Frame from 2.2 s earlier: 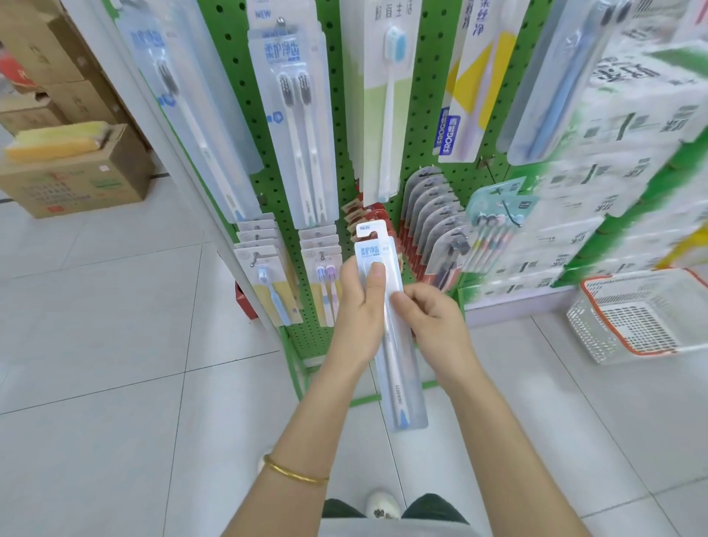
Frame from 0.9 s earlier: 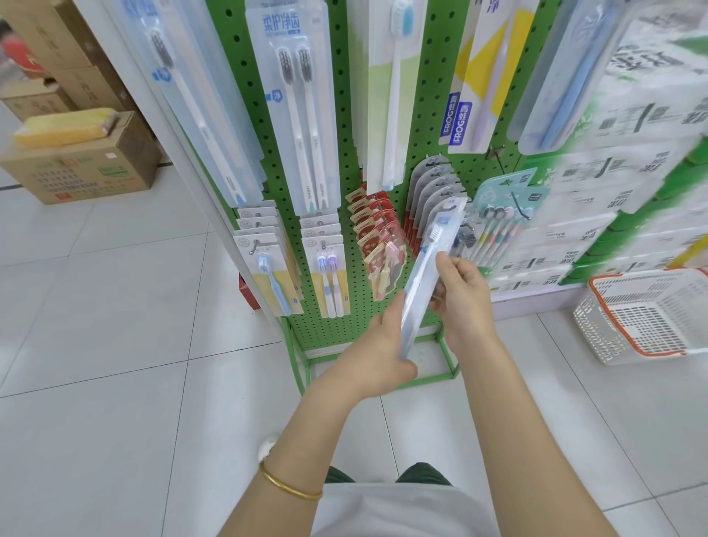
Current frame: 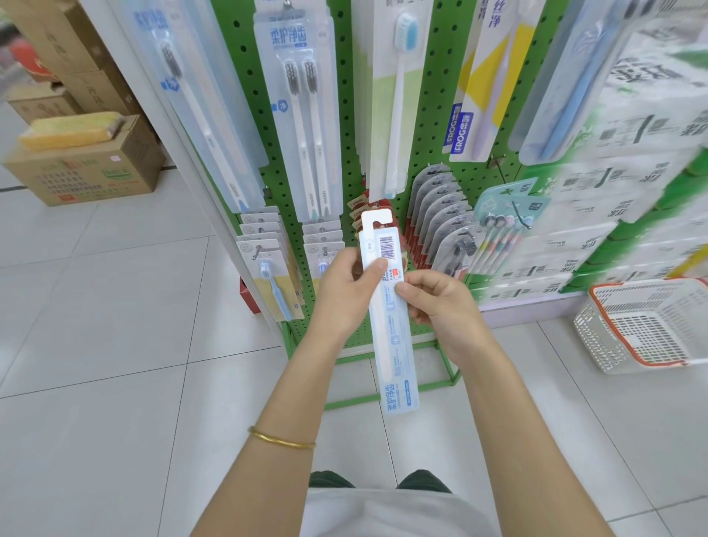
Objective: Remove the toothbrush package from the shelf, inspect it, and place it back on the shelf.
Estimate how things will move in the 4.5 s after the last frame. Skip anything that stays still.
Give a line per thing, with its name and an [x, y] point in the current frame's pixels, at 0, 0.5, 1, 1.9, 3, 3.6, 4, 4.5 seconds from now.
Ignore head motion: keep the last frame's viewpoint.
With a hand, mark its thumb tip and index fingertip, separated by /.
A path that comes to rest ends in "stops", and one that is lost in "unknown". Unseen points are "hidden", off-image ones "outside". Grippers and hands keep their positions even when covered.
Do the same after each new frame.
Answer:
single toothbrush pack, pale blue: [389, 313] [379, 320] [371, 311] [225, 151] [199, 116] [200, 106] [200, 112] [200, 112]
left hand: [381, 255]/[381, 251] [358, 226]/[363, 228] [338, 218]/[357, 215] [148, 46]/[145, 29] [156, 27]/[125, 1] [152, 32]/[122, 1] [152, 26]/outside [146, 20]/outside
right hand: [396, 286]/[393, 287] [382, 295]/[381, 295] [365, 291]/[349, 300] [157, 125]/[213, 103] outside outside outside outside

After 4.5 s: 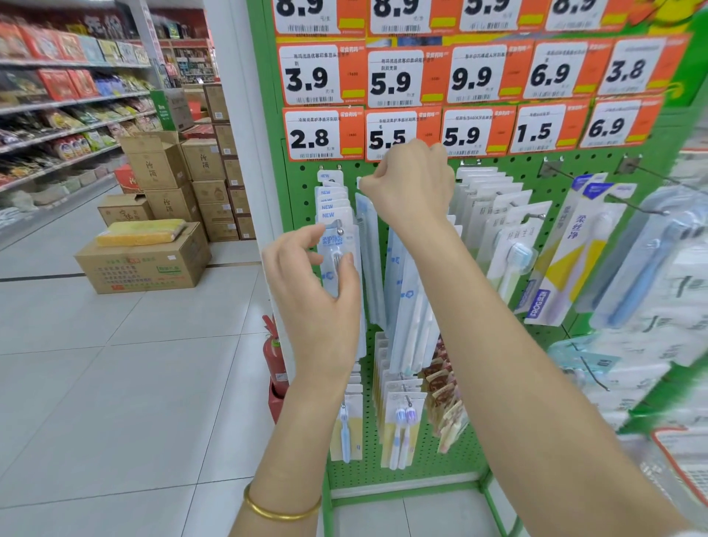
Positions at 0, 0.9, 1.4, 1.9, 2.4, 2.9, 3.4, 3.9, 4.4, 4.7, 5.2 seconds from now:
single toothbrush pack, pale blue: [371, 257] [477, 399] [499, 478] [513, 504] [537, 475] [542, 454] [534, 447] [510, 489] [497, 495] [503, 490] [468, 459]
left hand: [344, 255]/[321, 224] [457, 349]/[448, 322] [472, 391]/[470, 396] [505, 448]/[492, 418] outside/[523, 486] outside/[510, 454] [518, 512]/[515, 501] [488, 420]/[497, 422] [467, 387]/[480, 398] [468, 379]/[481, 390] [459, 382]/[438, 372]
right hand: [377, 173]/[384, 187] [482, 313]/[479, 320] [499, 439]/[511, 470] [511, 459]/[513, 479] [548, 443]/[548, 455] [550, 435]/[549, 447] [540, 439]/[547, 435] [510, 461]/[512, 464] [494, 471]/[502, 476] [507, 482]/[459, 468] [445, 459]/[452, 440]

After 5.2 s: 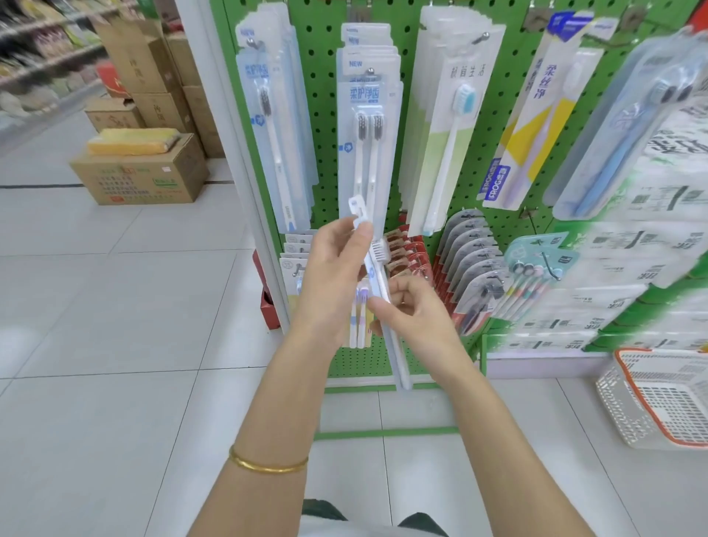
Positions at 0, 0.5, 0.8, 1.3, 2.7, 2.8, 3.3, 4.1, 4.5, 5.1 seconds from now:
single toothbrush pack, pale blue: [379, 293] [294, 189] [274, 169] [272, 151] [277, 143] stops
single toothbrush pack, pale blue with pink-tipped handle: hidden hidden hidden hidden [295, 79] [298, 75] [307, 86] [388, 277] [408, 334] [413, 348]
left hand: [373, 217]/[365, 220] [274, 122]/[257, 98] [251, 83]/[232, 60] [259, 84]/[241, 65] [255, 56]/outside [261, 58]/outside [292, 84]/[269, 19] [406, 230]/[407, 215] [411, 266]/[409, 265] [419, 309]/[416, 287]
right hand: [363, 298]/[378, 290] [278, 197]/[303, 186] [270, 154]/[284, 154] [296, 69]/[291, 54] outside outside outside [422, 199]/[424, 201] [437, 295]/[425, 310] [419, 321]/[416, 344]

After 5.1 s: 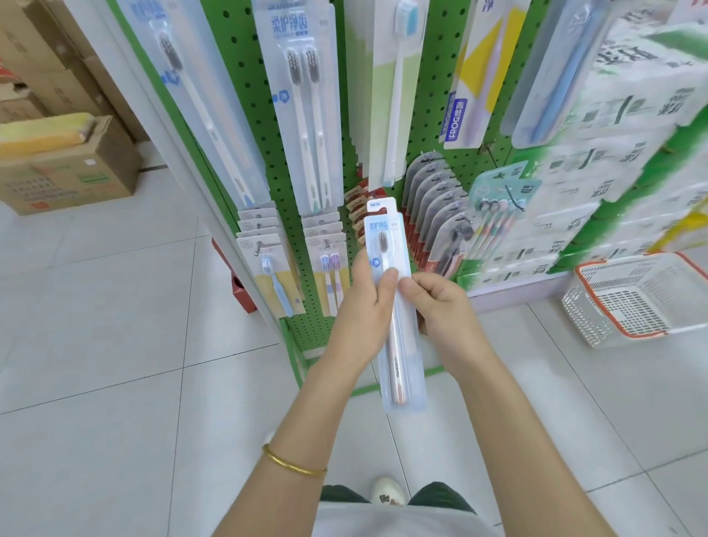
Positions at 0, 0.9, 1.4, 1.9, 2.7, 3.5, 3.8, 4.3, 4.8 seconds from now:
single toothbrush pack, pale blue with pink-tipped handle: [395, 307] [431, 259] [419, 265] [392, 287] [289, 190] [194, 118] [199, 111] stops
left hand: [395, 266]/[387, 244] [422, 348]/[413, 265] [426, 297]/[428, 300] [375, 193]/[382, 190] [265, 108]/[266, 106] [154, 55]/[121, 14] [158, 57]/[97, 13] [181, 68]/[133, 29] [223, 83]/[192, 44]
right hand: [397, 278]/[397, 302] [438, 238]/[431, 256] [428, 261]/[431, 254] [400, 287]/[404, 278] [271, 228]/[302, 191] [161, 131]/[218, 125] [162, 97]/[213, 109] [192, 112]/[220, 111] [289, 112]/[321, 87]

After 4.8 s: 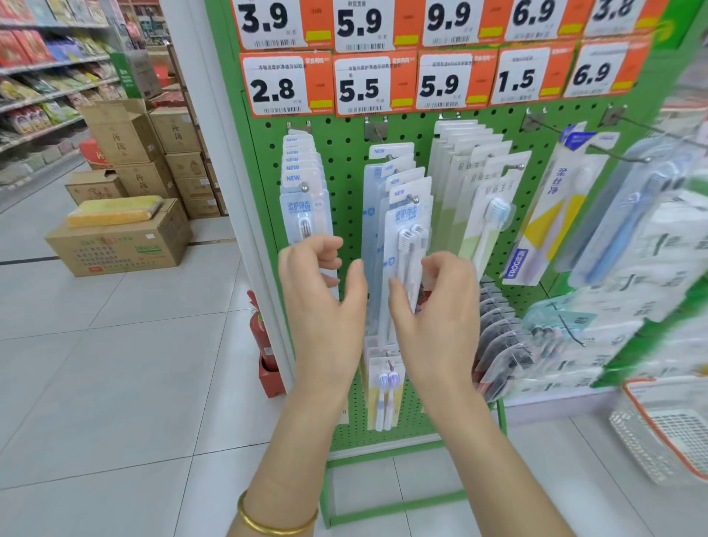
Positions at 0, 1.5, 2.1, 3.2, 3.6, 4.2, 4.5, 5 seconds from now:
twin toothbrush pack, pale blue: [404, 266] [452, 331] [479, 443] [526, 416] [508, 401] [496, 418] [485, 422] [470, 386]
left hand: [353, 262]/[340, 239] [436, 289]/[443, 282] [453, 366]/[471, 373] [540, 532]/[502, 421] [508, 504]/[516, 439] [500, 372]/[496, 366] [476, 339]/[483, 348] [456, 302]/[469, 303]
right hand: [396, 278]/[425, 260] [415, 326]/[483, 274] [504, 435]/[494, 442] [544, 411]/[540, 420] [529, 410]/[534, 397] [520, 421]/[515, 411] [510, 430]/[507, 421] [498, 427]/[446, 389]

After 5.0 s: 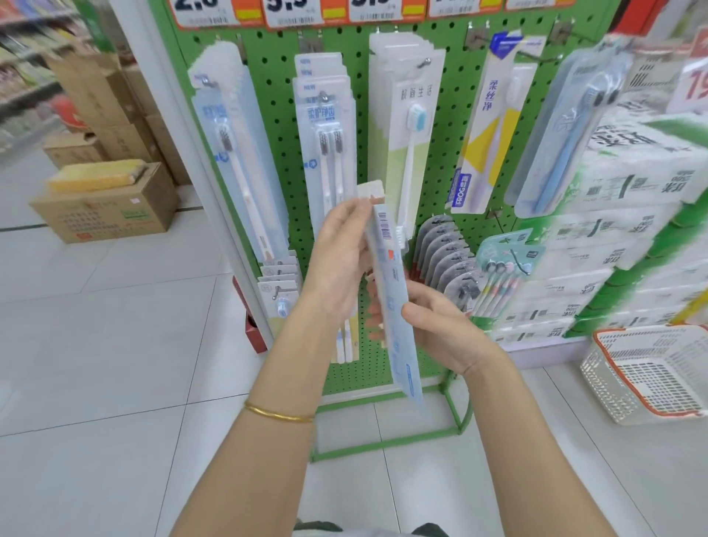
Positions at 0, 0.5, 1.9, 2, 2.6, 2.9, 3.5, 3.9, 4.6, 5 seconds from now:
twin toothbrush pack, pale blue: [392, 290] [352, 187] [333, 175] stops
twin toothbrush pack, pale blue: [332, 168] hidden [345, 164] [346, 162] [370, 165] [377, 171] [401, 234] [420, 296] [443, 321] [464, 313]
left hand: [370, 203]/[383, 206] [320, 143]/[319, 134] [318, 147]/[285, 106] [322, 150]/[296, 110] [338, 152]/[328, 113] [337, 164]/[331, 114] [381, 185]/[370, 160] [429, 245]/[432, 241] [454, 301]/[430, 269] [471, 372]/[453, 297]
right hand: [391, 305]/[367, 292] [317, 208]/[372, 190] [331, 54]/[322, 63] [330, 52]/[326, 62] [373, 38]/[369, 50] [390, 68]/[385, 75] [430, 146]/[426, 160] [460, 217]/[452, 212] [462, 289]/[461, 300] [484, 288]/[482, 296]

